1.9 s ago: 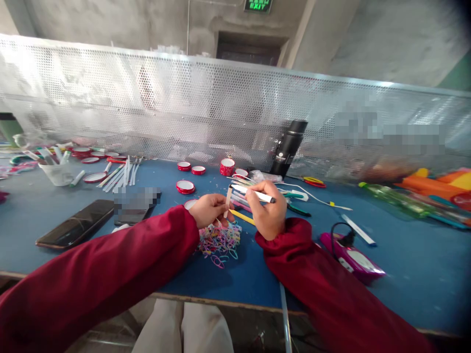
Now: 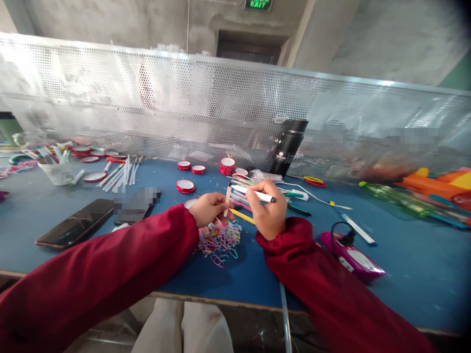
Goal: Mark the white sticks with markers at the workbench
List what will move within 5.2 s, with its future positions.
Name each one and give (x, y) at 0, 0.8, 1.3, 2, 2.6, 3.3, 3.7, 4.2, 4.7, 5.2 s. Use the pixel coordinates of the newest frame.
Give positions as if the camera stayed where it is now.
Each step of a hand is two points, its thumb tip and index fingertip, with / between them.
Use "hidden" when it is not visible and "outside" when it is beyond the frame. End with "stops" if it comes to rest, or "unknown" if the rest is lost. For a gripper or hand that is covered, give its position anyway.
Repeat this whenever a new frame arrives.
pale flat craft stick: (227, 200) (227, 200) (230, 202) (230, 203) (230, 203) (237, 197) (235, 199) (232, 201) stops
left hand: (233, 204)/(233, 207) (234, 203)/(232, 206) (239, 205)/(235, 212) (239, 207)/(238, 215) (241, 209)/(238, 217) (232, 205)/(232, 208) (228, 194)/(228, 201) (185, 148)/(191, 155) (143, 183)/(148, 187) (157, 159)/(163, 169)
right hand: (250, 190)/(251, 195) (255, 187)/(252, 188) (235, 198)/(242, 192) (233, 199)/(243, 193) (234, 198)/(242, 193) (240, 192)/(250, 187) (237, 194)/(246, 190) (236, 194)/(244, 190) (235, 194)/(243, 191) (234, 196)/(241, 192)

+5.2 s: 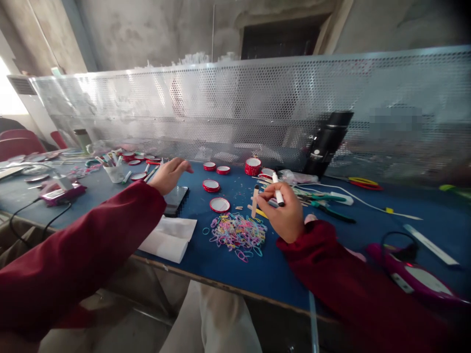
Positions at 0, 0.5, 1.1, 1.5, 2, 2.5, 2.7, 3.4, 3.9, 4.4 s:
pale flat craft stick: (255, 203) (256, 198) (255, 193) (250, 189) (248, 188) (248, 189) (251, 193) (234, 176) stops
white marker with black ends: (278, 190) (280, 189) (285, 180) (276, 195) (281, 192) (283, 190) (277, 193) (285, 191) (275, 193) (267, 186)
left hand: (187, 162)/(192, 170) (259, 207)/(261, 206) (265, 196)/(266, 210) (257, 192)/(261, 205) (256, 195)/(256, 207) (257, 195)/(257, 207) (264, 201)/(259, 210) (241, 186)/(246, 185) (240, 187)/(240, 186) (237, 183)/(241, 183)
right hand: (257, 197)/(265, 193) (260, 195)/(269, 191) (305, 184)/(284, 173) (271, 192)/(269, 189) (275, 188)/(275, 188) (270, 190)/(267, 184) (259, 196)/(266, 188) (274, 188)/(272, 185) (258, 197)/(263, 190) (265, 193)/(257, 189)

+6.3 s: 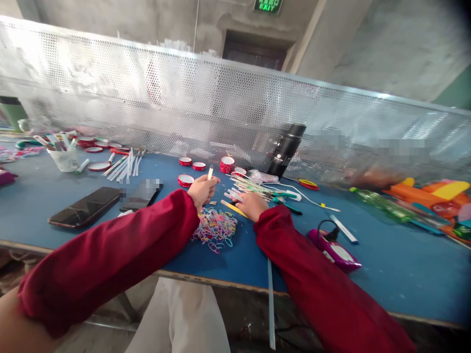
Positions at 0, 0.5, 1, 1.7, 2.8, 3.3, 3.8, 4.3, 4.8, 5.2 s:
pale flat craft stick: (210, 174) (210, 175) (215, 179) (205, 170) (213, 178) (206, 173) (210, 174) (212, 175) (207, 174) (216, 183)
white marker with black ends: (244, 195) (245, 188) (245, 186) (229, 188) (237, 194) (241, 194) (234, 205) (241, 207) stops
pink marker: hidden hidden hidden hidden hidden hidden hidden (242, 196) (234, 190) (236, 186)
left hand: (218, 180)/(218, 182) (222, 182)/(220, 183) (229, 184)/(226, 186) (218, 172)/(216, 176) (227, 180)/(226, 184) (219, 176)/(217, 177) (217, 179)/(220, 182) (219, 180)/(222, 184) (220, 181)/(222, 180) (229, 190)/(228, 193)
right hand: (237, 204)/(234, 203) (235, 195)/(237, 196) (232, 189)/(232, 193) (229, 192)/(223, 195) (229, 195)/(231, 196) (237, 194)/(240, 196) (235, 201)/(237, 202) (251, 198)/(250, 201) (242, 194)/(241, 193) (247, 181)/(246, 181)

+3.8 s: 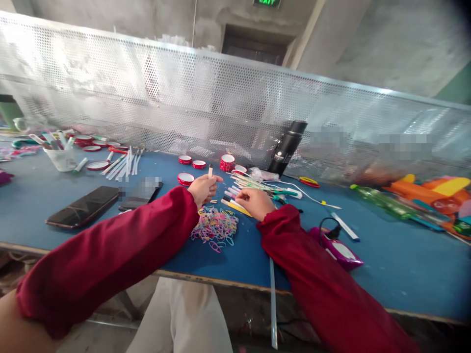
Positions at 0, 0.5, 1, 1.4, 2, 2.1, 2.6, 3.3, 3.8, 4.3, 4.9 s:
pale flat craft stick: (210, 173) (212, 173) (207, 172) (217, 181) (224, 180) (226, 179) (223, 179) (222, 184) (224, 191) stops
pink marker: hidden (243, 194) (235, 188) (237, 185) (291, 172) (279, 173) (259, 180) (259, 184) (249, 193) stops
left hand: (217, 177)/(221, 180) (219, 178)/(222, 182) (221, 179)/(223, 178) (230, 189)/(229, 192) (236, 187)/(232, 197) (235, 183)/(235, 193) (228, 184)/(227, 189) (228, 184)/(233, 194) (234, 196)/(233, 199) stops
right hand: (236, 199)/(237, 200) (251, 197)/(251, 199) (243, 192)/(242, 191) (248, 178)/(246, 179) (290, 163)/(275, 169) (281, 165)/(270, 165) (241, 186)/(248, 176) (259, 178)/(248, 173) (240, 188)/(243, 190) stops

